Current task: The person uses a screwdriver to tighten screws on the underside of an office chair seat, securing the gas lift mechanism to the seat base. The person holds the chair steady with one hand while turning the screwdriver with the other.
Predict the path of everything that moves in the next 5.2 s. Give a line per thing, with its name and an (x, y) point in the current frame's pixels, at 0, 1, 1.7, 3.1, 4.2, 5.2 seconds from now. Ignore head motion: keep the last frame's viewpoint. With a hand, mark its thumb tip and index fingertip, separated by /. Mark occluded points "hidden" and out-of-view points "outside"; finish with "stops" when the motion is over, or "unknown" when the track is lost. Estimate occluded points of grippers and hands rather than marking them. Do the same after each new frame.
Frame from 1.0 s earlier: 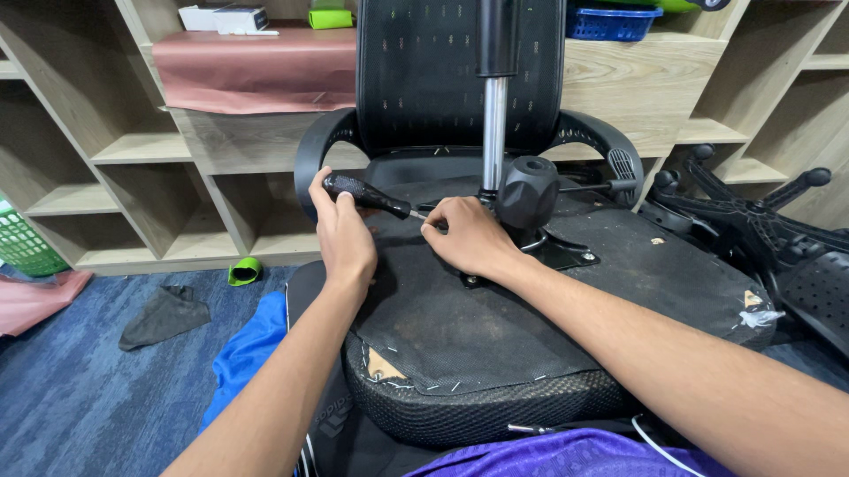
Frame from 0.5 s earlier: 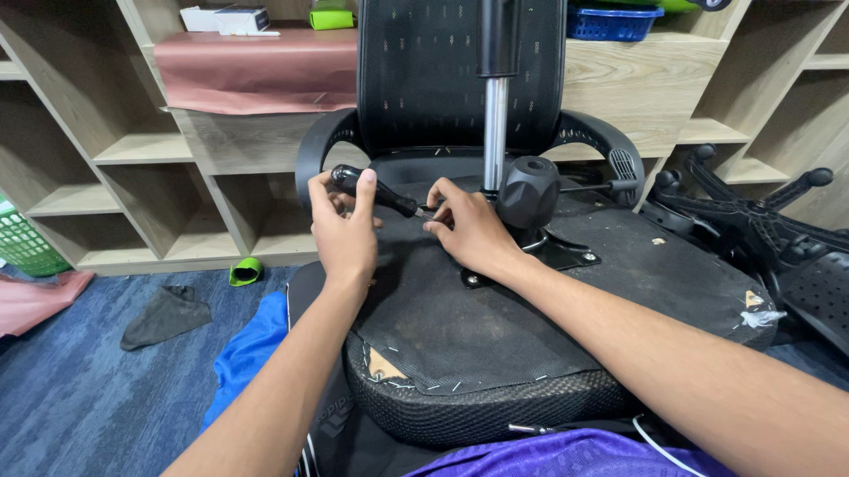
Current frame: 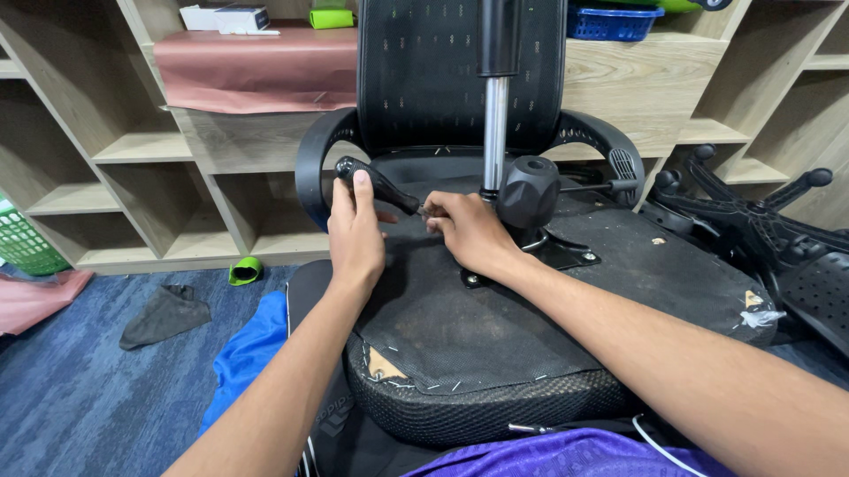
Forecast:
left hand: (358, 173)/(369, 180) (374, 176)/(374, 186) (401, 193)/(396, 193) (376, 185)/(383, 193) (380, 185)/(386, 199) (391, 191)/(396, 200)

